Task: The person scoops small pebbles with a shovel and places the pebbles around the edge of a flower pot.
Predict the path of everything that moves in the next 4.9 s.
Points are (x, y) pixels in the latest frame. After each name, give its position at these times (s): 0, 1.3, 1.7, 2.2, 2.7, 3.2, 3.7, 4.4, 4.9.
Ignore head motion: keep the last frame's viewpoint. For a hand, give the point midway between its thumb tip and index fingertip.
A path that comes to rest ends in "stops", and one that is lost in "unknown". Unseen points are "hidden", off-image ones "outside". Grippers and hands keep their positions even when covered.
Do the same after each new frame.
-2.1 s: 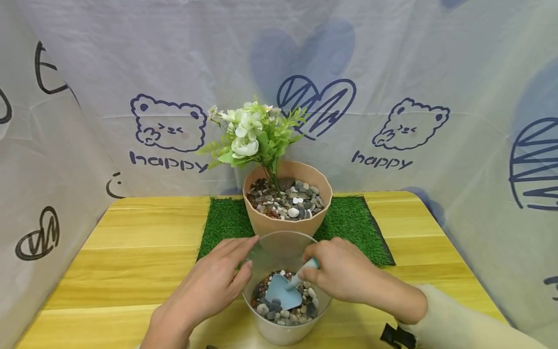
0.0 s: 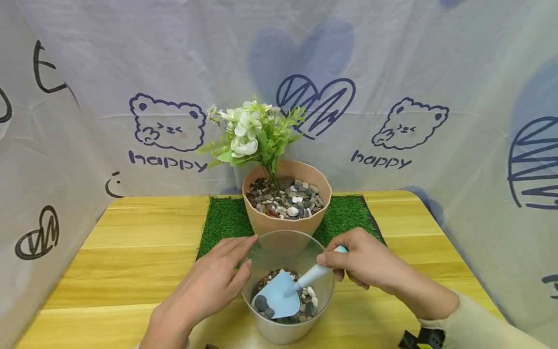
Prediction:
small light blue shovel: (295, 288) (321, 255) (345, 195) (352, 184) (350, 181) (349, 181) (382, 184) (356, 255) (349, 262)
scoop of small gray pebbles: (263, 305) (283, 263) (309, 192) (321, 185) hidden hidden hidden hidden hidden
right hand: (316, 259) (353, 230) (372, 186) (373, 176) (367, 173) (364, 179) (398, 191) (356, 268) (352, 282)

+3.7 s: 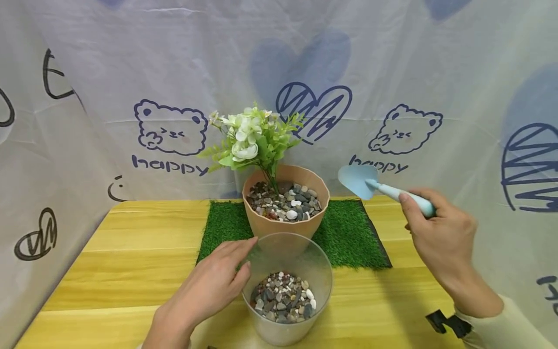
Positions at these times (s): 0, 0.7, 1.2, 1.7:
small light blue shovel: (378, 187) (354, 257) (348, 264) (364, 267)
right hand: (393, 194) (354, 269) (350, 284) (357, 274)

